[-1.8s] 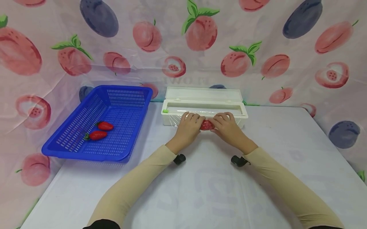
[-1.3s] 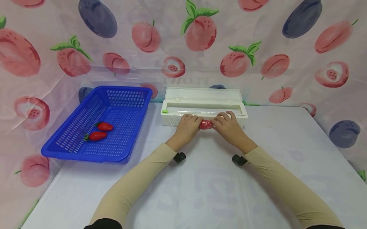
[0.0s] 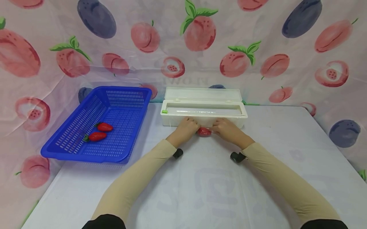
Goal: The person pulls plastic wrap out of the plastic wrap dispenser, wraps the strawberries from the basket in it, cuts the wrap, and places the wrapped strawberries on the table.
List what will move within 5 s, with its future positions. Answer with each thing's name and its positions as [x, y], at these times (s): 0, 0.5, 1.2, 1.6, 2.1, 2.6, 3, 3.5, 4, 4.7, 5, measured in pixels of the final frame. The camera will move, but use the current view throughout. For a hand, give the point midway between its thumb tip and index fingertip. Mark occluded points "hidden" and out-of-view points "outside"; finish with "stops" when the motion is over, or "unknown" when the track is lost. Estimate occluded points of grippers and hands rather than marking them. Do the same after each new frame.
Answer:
clear plastic wrap sheet: [205, 127] [204, 129] [181, 134] stops
left hand: [198, 129] [196, 131] [167, 112] [168, 113] [169, 114] [168, 115] [168, 115] [171, 113] [173, 115] stops
right hand: [213, 131] [212, 134] [194, 120] [173, 114] [168, 116] [169, 115] [173, 114] [179, 115] [179, 114] [184, 113] [194, 114]

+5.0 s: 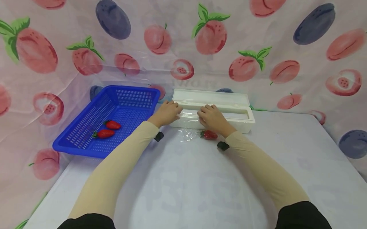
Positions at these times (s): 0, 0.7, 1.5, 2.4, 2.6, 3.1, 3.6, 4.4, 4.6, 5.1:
red strawberry: [209, 135] [209, 135] [209, 135] [209, 135] [209, 135] [206, 133] [205, 134] [207, 143] [207, 150] [208, 157]
clear plastic wrap sheet: [202, 132] [202, 132] [202, 132] [202, 132] [202, 132] [201, 131] [203, 131] [205, 135] [206, 140] [207, 149]
left hand: [181, 116] [181, 116] [181, 116] [180, 115] [180, 115] [176, 113] [198, 131] [202, 142] [203, 149] [203, 156]
right hand: [201, 116] [221, 118] [239, 120] [245, 119] [226, 128] [211, 133] [210, 132] [209, 143] [210, 150] [211, 157]

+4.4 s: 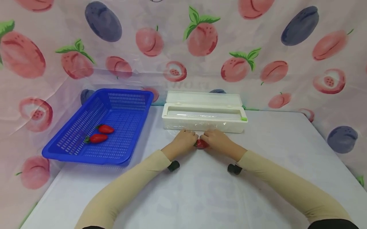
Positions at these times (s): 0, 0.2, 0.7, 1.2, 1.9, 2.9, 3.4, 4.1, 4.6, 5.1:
red strawberry: [201, 144] [202, 151] [202, 158] [203, 156] [202, 155] [201, 154] [201, 154] [202, 151] [201, 151] [199, 148]
clear plastic wrap sheet: [200, 136] [200, 141] [201, 150] [202, 149] [201, 150] [201, 152] [201, 152] [201, 151] [200, 150] [199, 148]
left hand: [197, 143] [198, 150] [198, 157] [199, 157] [198, 154] [199, 154] [198, 153] [197, 152] [197, 148] [194, 147]
right hand: [204, 143] [204, 151] [206, 158] [205, 158] [205, 155] [205, 152] [205, 153] [205, 151] [204, 150] [205, 148]

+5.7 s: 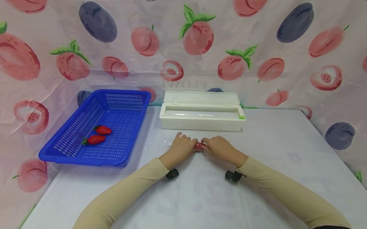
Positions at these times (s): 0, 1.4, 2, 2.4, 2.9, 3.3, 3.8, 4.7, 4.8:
red strawberry: [199, 146] [204, 143] [204, 143] [201, 145] [205, 146] [207, 146] [221, 145] [270, 142] [273, 141]
clear plastic wrap sheet: [198, 146] [202, 147] [203, 144] [201, 147] [205, 146] [207, 146] [221, 145] [270, 142] [273, 141]
left hand: [196, 146] [195, 152] [198, 151] [199, 147] [201, 145] [203, 145] [212, 143] [260, 142] [264, 141]
right hand: [203, 144] [206, 147] [206, 147] [205, 147] [204, 149] [210, 148] [224, 148] [277, 144] [280, 145]

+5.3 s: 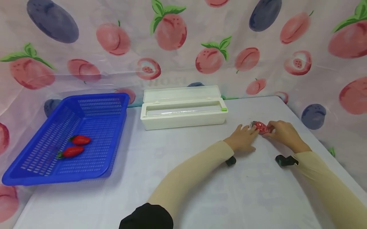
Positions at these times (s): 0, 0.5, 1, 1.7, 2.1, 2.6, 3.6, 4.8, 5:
left hand: [258, 140] [256, 137] [254, 137] [216, 121] [175, 113] [165, 119] [167, 114] [168, 114] [168, 110]
right hand: [266, 133] [262, 129] [262, 126] [233, 116] [210, 116] [207, 118] [206, 114] [208, 112] [209, 108]

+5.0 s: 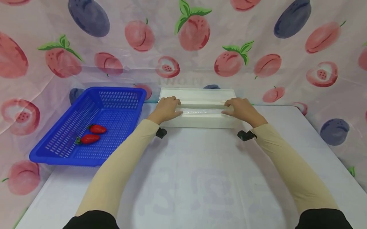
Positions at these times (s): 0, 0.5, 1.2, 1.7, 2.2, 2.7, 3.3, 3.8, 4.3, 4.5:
left hand: [182, 109] [199, 107] [202, 108] [201, 106] [201, 103] [209, 107] [184, 106] [173, 105] stops
right hand: [225, 111] [208, 110] [209, 108] [209, 107] [220, 107] [221, 107] [221, 106] [223, 111] stops

